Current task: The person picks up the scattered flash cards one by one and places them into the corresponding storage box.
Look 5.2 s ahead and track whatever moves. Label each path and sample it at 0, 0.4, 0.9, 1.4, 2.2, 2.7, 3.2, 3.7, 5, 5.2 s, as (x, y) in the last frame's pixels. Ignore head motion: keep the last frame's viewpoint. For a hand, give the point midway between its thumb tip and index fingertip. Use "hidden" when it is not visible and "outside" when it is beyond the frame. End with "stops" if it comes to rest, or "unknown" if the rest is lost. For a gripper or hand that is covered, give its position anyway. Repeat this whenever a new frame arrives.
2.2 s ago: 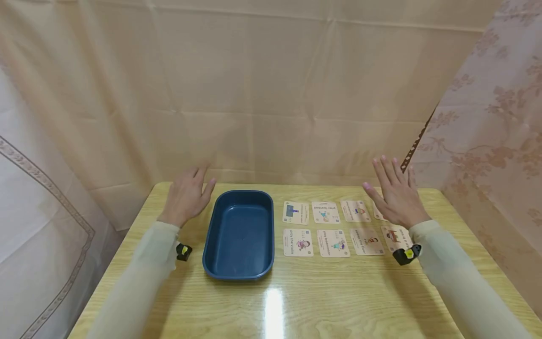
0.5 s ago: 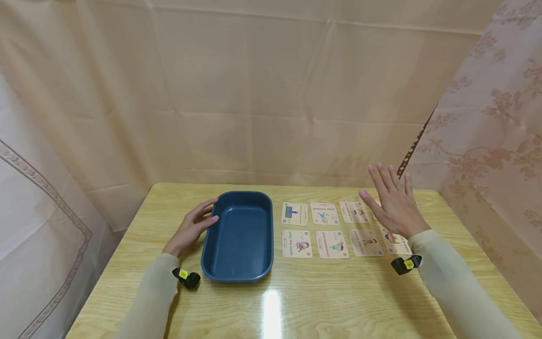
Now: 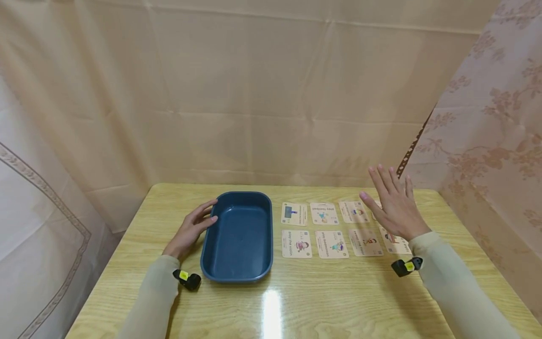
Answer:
right hand: (367, 183) (369, 186) (374, 197) (382, 213) (399, 236) (399, 238) (399, 239) (401, 239) (418, 226) (418, 227)

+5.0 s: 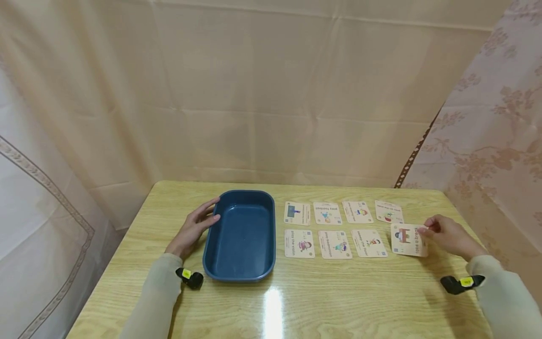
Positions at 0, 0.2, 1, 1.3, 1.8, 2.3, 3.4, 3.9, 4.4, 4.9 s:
"take a break" flash card: (409, 239) (408, 240) (399, 223) (387, 215) (359, 209) (332, 207) (278, 214) (265, 218) (261, 222) (259, 228)
right hand: (423, 227) (423, 229) (415, 218) (405, 214) (379, 210) (350, 209) (297, 212) (283, 214) (278, 218) (273, 224)

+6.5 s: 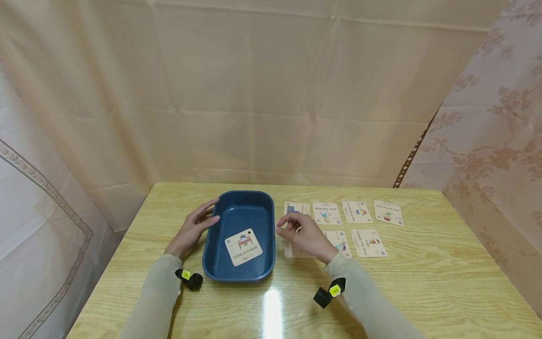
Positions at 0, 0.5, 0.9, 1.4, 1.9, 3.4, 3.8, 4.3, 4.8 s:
right hand: (278, 229) (298, 227) (316, 226) (335, 226) (351, 227) (369, 243) stops

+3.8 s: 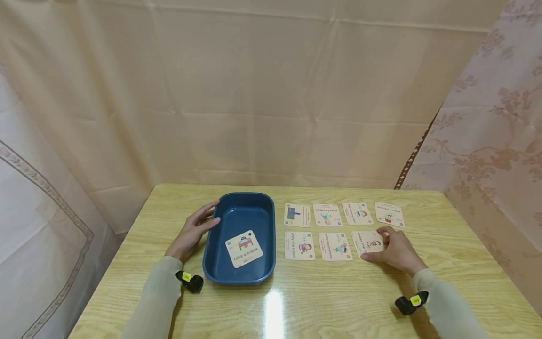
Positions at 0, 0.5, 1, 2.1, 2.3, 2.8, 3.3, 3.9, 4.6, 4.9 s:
"sweep the floor" flash card: (370, 244) (371, 244) (371, 245) (372, 243) (370, 242) (370, 239) (370, 228) (355, 220) (310, 224) (292, 224)
right hand: (371, 244) (371, 245) (372, 245) (384, 233) (385, 233) (388, 235) (389, 226) (376, 218) (331, 220) (314, 222)

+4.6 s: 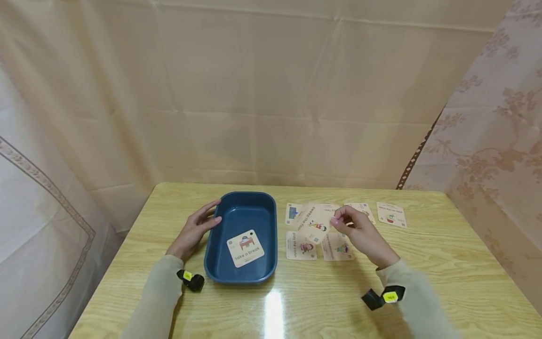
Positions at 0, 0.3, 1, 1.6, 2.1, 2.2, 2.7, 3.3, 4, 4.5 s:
"sweep the floor" flash card: (312, 224) (294, 224) (269, 229) (261, 235) (249, 256) stops
right hand: (333, 221) (315, 222) (290, 225) (280, 232) (274, 238) (274, 238) (278, 237) (297, 236) (325, 237) (342, 242)

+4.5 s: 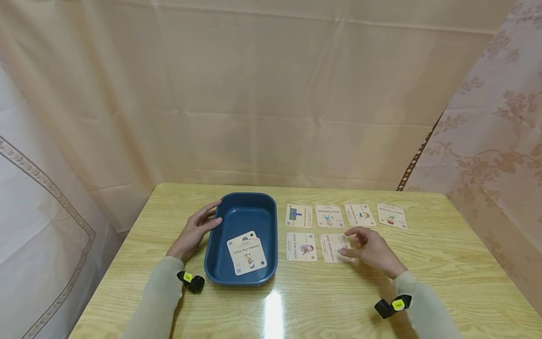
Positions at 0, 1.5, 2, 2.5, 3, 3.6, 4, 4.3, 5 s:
flash card with turquoise figure: (337, 248) (337, 248) (337, 248) (338, 250) (340, 250) (339, 249) (340, 249) (339, 247) (330, 231)
right hand: (342, 243) (342, 247) (343, 248) (344, 250) (348, 251) (351, 240) (354, 239) (356, 240) (349, 227)

